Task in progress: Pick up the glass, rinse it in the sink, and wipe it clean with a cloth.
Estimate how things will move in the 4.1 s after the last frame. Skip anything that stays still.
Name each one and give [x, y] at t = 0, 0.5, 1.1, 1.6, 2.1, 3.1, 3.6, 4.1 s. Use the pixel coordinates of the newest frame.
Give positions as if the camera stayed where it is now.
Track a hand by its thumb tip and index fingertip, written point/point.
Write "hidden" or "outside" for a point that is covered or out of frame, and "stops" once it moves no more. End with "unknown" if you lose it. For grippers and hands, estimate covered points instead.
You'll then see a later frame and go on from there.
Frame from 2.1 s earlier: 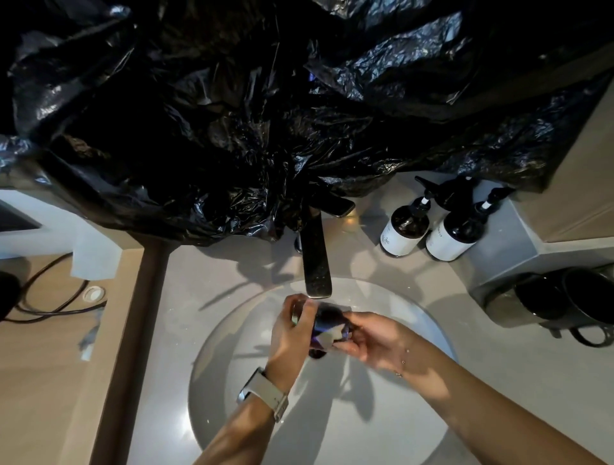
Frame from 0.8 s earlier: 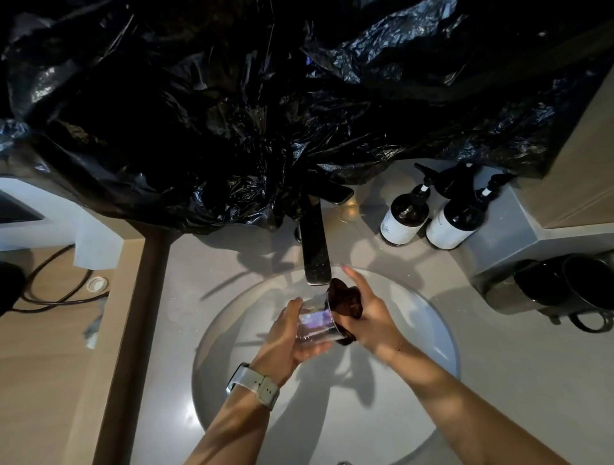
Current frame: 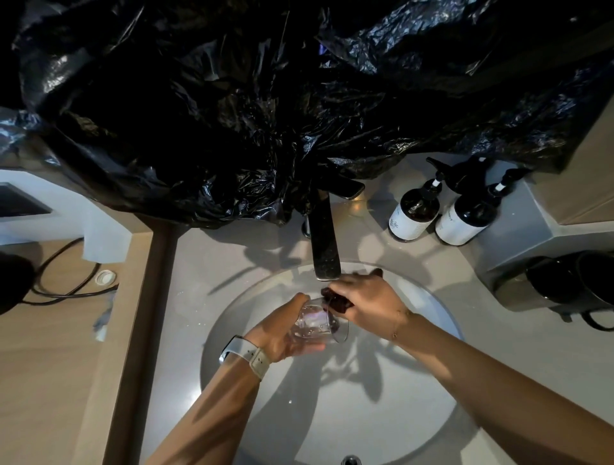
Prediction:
clear drinking glass: [319, 322] [317, 309] [326, 309] [317, 306] [306, 323] [353, 226] [351, 221] [351, 221]
dark brown cloth: [338, 298] [339, 351] [346, 285] [377, 341] [388, 377] [384, 265] [409, 329] [574, 388]
left hand: [314, 297]/[322, 313] [302, 282]/[312, 295] [317, 289]/[329, 299] [293, 286]/[308, 293] [305, 304]/[300, 300] [301, 324]/[307, 320] [315, 339]/[321, 330] [416, 369]/[426, 353]
right hand: [329, 307]/[330, 296] [321, 323]/[326, 332] [335, 288]/[339, 283] [349, 308]/[362, 330] [369, 355]/[361, 358] [366, 227]/[372, 243] [394, 308]/[400, 305] [542, 372]/[545, 355]

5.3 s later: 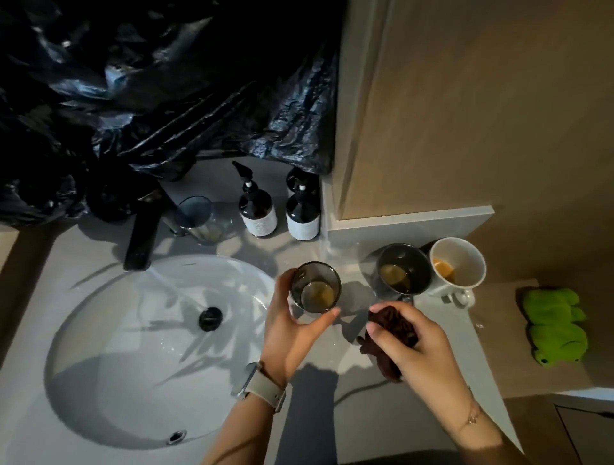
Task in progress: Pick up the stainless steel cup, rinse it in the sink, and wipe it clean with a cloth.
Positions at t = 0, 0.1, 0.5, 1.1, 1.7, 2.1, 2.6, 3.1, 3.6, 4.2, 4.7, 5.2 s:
dark brown cloth: [388, 338] [359, 336] [223, 318] [193, 319] [214, 324] [221, 327] [214, 325] [212, 288] [193, 290] [184, 300] [179, 308] [177, 297]
shiny dark grey cup: [315, 290] [286, 297] [180, 304] [162, 293] [160, 321] [174, 300] [172, 300] [183, 300] [181, 301] [172, 299] [177, 312] [172, 313]
left hand: [338, 311]/[305, 273] [308, 319]/[274, 277] [193, 326]/[170, 289] [169, 313]/[151, 280] [165, 309]/[160, 313] [159, 285]/[185, 292] [157, 287]/[176, 290] [165, 281]/[186, 289] [166, 280]/[180, 288] [164, 279]/[167, 283] [163, 286]/[180, 296] [155, 297]/[170, 305]
right hand: [368, 329]/[370, 312] [339, 327]/[341, 311] [212, 309]/[213, 302] [187, 306]/[188, 304] [209, 307]/[210, 309] [216, 311]/[217, 310] [216, 303]/[214, 309] [231, 279]/[229, 268] [188, 286]/[190, 281] [178, 304]/[172, 309] [183, 311]/[175, 298] [185, 279]/[182, 283]

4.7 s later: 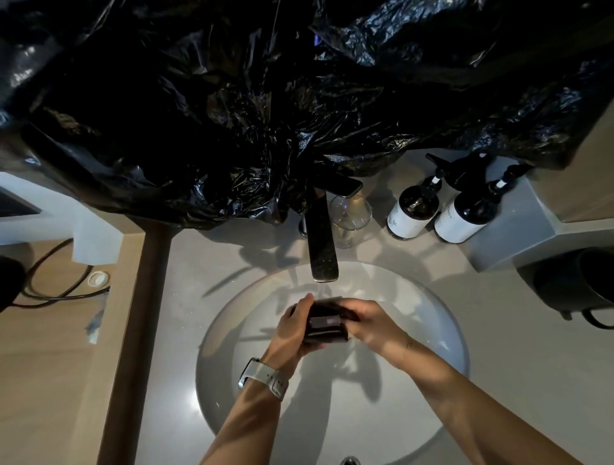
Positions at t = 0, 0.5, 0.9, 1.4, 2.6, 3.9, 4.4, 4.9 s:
dark brown cloth: [331, 319] [354, 309] [335, 318] [338, 310] [332, 307] [319, 315] [324, 325] [320, 318]
shiny dark grey cup: [321, 322] [322, 325] [306, 318] [304, 308] [304, 302] [294, 310] [299, 323] [298, 317]
left hand: [310, 294]/[325, 305] [308, 307]/[322, 316] [310, 295]/[315, 305] [308, 288]/[310, 299] [307, 288]/[305, 290] [293, 291]/[301, 295] [292, 294]/[321, 310] [293, 287]/[311, 309]
right hand: [337, 322]/[323, 307] [362, 289]/[355, 292] [322, 329]/[327, 318] [318, 324]/[359, 292] [313, 295]/[308, 296] [303, 308]/[302, 303] [308, 329]/[308, 318] [304, 318]/[305, 307]

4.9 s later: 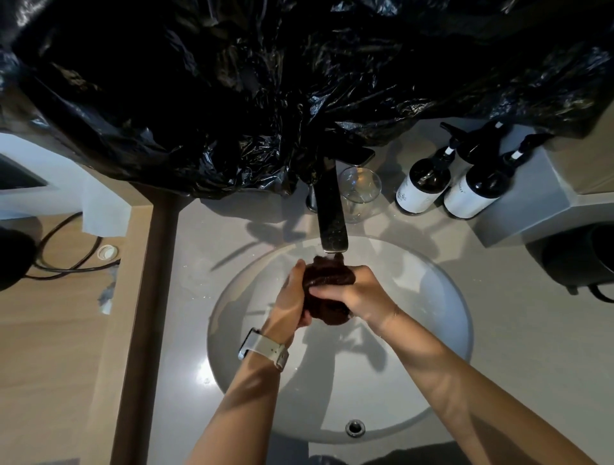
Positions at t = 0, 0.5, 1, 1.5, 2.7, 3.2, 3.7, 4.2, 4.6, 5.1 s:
dark brown cloth: [328, 290] [338, 292] [341, 296] [340, 285] [331, 284] [351, 287] [355, 284] [333, 291] [343, 296] [360, 314]
shiny dark grey cup: [306, 290] [310, 286] [312, 284] [314, 280] [306, 276] [314, 288] [323, 289] [324, 290] [322, 297] [334, 277]
left hand: [301, 260]/[318, 282] [306, 263]/[313, 275] [316, 266]/[319, 273] [315, 265]/[320, 263] [304, 257]/[307, 263] [297, 267]/[316, 281] [307, 267]/[321, 277] [313, 265]/[313, 274] [306, 276]/[320, 290] [313, 268]/[339, 273]
right hand: [312, 289]/[313, 279] [320, 280]/[319, 278] [326, 291]/[319, 280] [323, 272]/[320, 270] [314, 268]/[310, 264] [337, 280]/[338, 271] [351, 275]/[346, 273] [332, 282]/[313, 280] [344, 282]/[332, 280] [344, 276]/[358, 296]

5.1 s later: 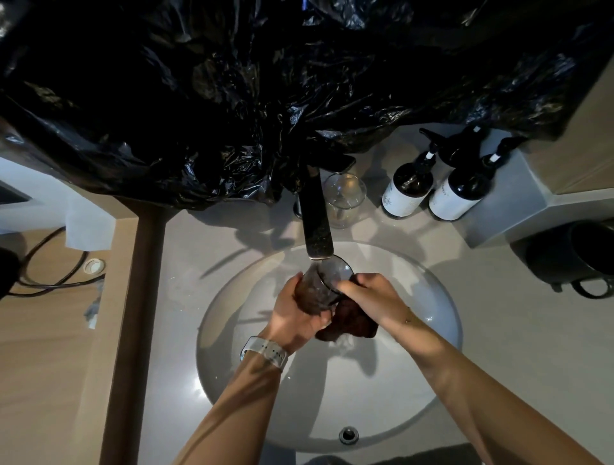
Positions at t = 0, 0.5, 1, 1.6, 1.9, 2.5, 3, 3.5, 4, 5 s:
dark brown cloth: [349, 319] [338, 301] [353, 310] [389, 330] [355, 325] [354, 299] [344, 270] [342, 282] [341, 284] [335, 281]
shiny dark grey cup: [323, 283] [317, 277] [321, 287] [325, 303] [331, 291] [311, 285] [322, 302] [310, 299] [315, 304] [312, 300]
left hand: [302, 274]/[328, 279] [314, 274]/[314, 277] [342, 299]/[325, 263] [320, 272]/[336, 288] [316, 262]/[338, 278] [289, 279]/[312, 275] [303, 291]/[329, 285] [289, 291]/[307, 289] [296, 296]/[315, 295] [293, 295]/[309, 295]
right hand: [332, 282]/[347, 301] [332, 273]/[349, 286] [336, 285]/[349, 291] [386, 301]/[385, 316] [339, 303]/[351, 281] [358, 277]/[365, 269] [327, 269]/[336, 255] [321, 280]/[328, 273] [322, 272]/[329, 268] [317, 270]/[324, 270]

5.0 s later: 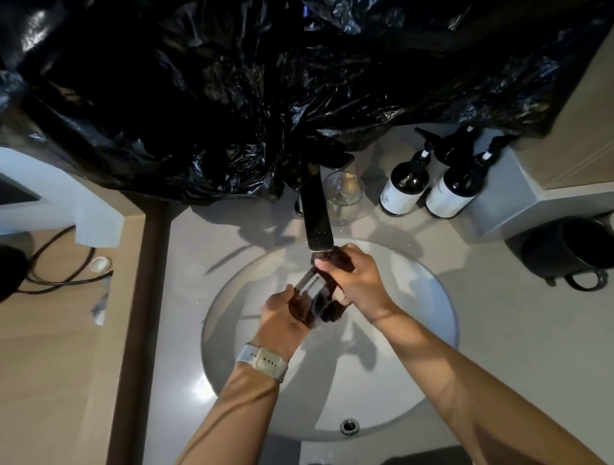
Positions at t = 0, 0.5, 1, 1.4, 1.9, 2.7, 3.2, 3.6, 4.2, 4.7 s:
dark brown cloth: [335, 275] [349, 277] [322, 289] [318, 299] [320, 285] [339, 281] [318, 283] [317, 284] [340, 275] [345, 273]
shiny dark grey cup: [313, 294] [320, 285] [317, 280] [310, 293] [318, 298] [315, 288] [309, 293] [314, 303] [317, 291] [319, 287]
left hand: [294, 290]/[310, 289] [300, 281]/[322, 288] [311, 268]/[330, 274] [304, 275]/[326, 279] [306, 265]/[330, 270] [303, 262]/[329, 268] [301, 258]/[325, 266] [309, 274]/[334, 279] [302, 261]/[326, 265] [307, 262]/[328, 267]
right hand: [318, 264]/[324, 264] [328, 255]/[331, 256] [314, 281]/[310, 273] [311, 287]/[306, 279] [316, 252]/[316, 256] [331, 278]/[326, 258] [305, 279]/[305, 267] [307, 277]/[307, 268] [323, 257]/[328, 253] [327, 260]/[334, 255]

